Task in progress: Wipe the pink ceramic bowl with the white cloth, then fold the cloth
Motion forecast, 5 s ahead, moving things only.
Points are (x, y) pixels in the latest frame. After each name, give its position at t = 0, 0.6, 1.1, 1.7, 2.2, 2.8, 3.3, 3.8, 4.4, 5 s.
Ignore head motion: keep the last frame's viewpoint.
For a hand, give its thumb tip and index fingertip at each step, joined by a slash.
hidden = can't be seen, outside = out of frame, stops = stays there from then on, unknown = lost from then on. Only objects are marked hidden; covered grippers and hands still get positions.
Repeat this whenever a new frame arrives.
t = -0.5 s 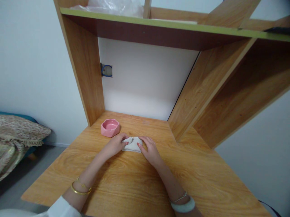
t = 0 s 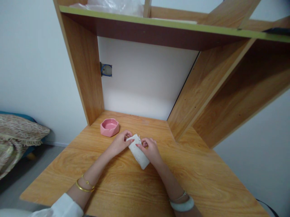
pink ceramic bowl: (110, 127) (110, 127) (110, 127) (110, 128) (134, 138) (137, 142) (139, 147) (139, 139) (138, 142) (138, 139)
white cloth: (138, 151) (138, 150) (164, 125) (168, 144) (166, 148) (166, 148) (168, 152) stops
left hand: (134, 140)/(132, 138) (133, 138)/(131, 136) (102, 125)/(98, 122) (110, 127)/(107, 124) (131, 135)/(132, 131) (134, 144)/(138, 131) (138, 148)/(143, 134) (139, 144)/(135, 129) (137, 145)/(136, 130) (135, 146)/(133, 129)
right hand: (137, 145)/(140, 143) (137, 144)/(141, 145) (172, 112)/(170, 112) (166, 118)/(164, 119) (141, 129)/(138, 132) (144, 145)/(142, 139) (147, 140)/(146, 133) (147, 139)/(145, 138) (146, 141)/(144, 135) (146, 139)/(149, 130)

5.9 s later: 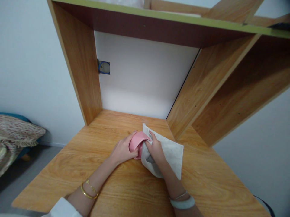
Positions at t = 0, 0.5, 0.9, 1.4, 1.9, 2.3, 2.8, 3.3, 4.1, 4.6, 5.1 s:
pink ceramic bowl: (139, 143) (139, 139) (138, 145) (139, 140) (139, 139) (137, 144) (140, 137) (137, 144) (138, 140) (139, 140) (138, 137)
left hand: (137, 151)/(136, 131) (140, 148)/(133, 129) (135, 150)/(135, 131) (140, 148)/(132, 129) (140, 146)/(133, 129) (134, 147)/(135, 132) (138, 146)/(130, 129) (135, 147)/(135, 132) (135, 146)/(133, 129) (137, 145)/(131, 127) (136, 145)/(131, 127)

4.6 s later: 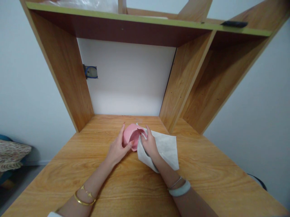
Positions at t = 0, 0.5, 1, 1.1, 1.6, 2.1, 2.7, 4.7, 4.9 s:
pink ceramic bowl: (133, 137) (131, 134) (133, 139) (133, 140) (135, 133) (132, 138) (137, 132) (121, 130) (122, 131)
white cloth: (160, 148) (159, 149) (162, 148) (162, 148) (161, 150) (162, 148) (162, 150) (147, 155) (140, 161)
left hand: (132, 142)/(124, 126) (130, 142)/(123, 125) (132, 146)/(128, 128) (132, 146)/(129, 129) (138, 145)/(127, 128) (130, 143)/(127, 128) (137, 144)/(126, 128) (117, 130)/(116, 133) (118, 131)/(117, 133)
right hand: (142, 135)/(145, 125) (139, 136)/(144, 124) (142, 135)/(146, 124) (142, 135)/(145, 124) (141, 133)/(144, 127) (142, 135)/(146, 124) (143, 133)/(147, 124) (145, 141)/(144, 147) (137, 141)/(137, 149)

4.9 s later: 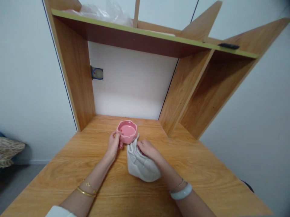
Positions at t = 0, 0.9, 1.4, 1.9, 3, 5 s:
pink ceramic bowl: (127, 131) (160, 132) (162, 136) stops
white cloth: (141, 162) (142, 163) (142, 163) (141, 163) (138, 123) (128, 155)
left hand: (122, 131)/(121, 134) (129, 137)/(131, 136) (126, 138)/(128, 137) (130, 145)/(131, 144) (113, 110)/(113, 109) (102, 143)/(103, 144)
right hand: (139, 142)/(138, 151) (166, 133)/(164, 128) (169, 135)/(165, 132) (160, 154)/(161, 160) (158, 107)/(159, 109) (153, 144)/(154, 146)

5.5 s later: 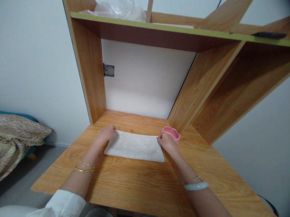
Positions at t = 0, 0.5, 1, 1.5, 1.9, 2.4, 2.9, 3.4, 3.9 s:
white cloth: (135, 146) (135, 147) (135, 149) (136, 158) (138, 157) (139, 158) (127, 157) (117, 158) (119, 156)
left hand: (114, 133)/(115, 132) (102, 158)/(107, 152) (105, 158)/(106, 158) (108, 147)/(108, 147) (127, 151)/(128, 148) (133, 160)/(135, 154) (118, 154)/(120, 152) (99, 151)/(100, 150) (104, 157)/(104, 155)
right hand: (160, 138)/(158, 140) (168, 161)/(160, 156) (168, 163)/(164, 165) (166, 154)/(166, 156) (163, 154)/(166, 155) (162, 151)/(166, 153) (121, 139)/(121, 132) (107, 143)/(110, 139) (133, 153)/(139, 163)

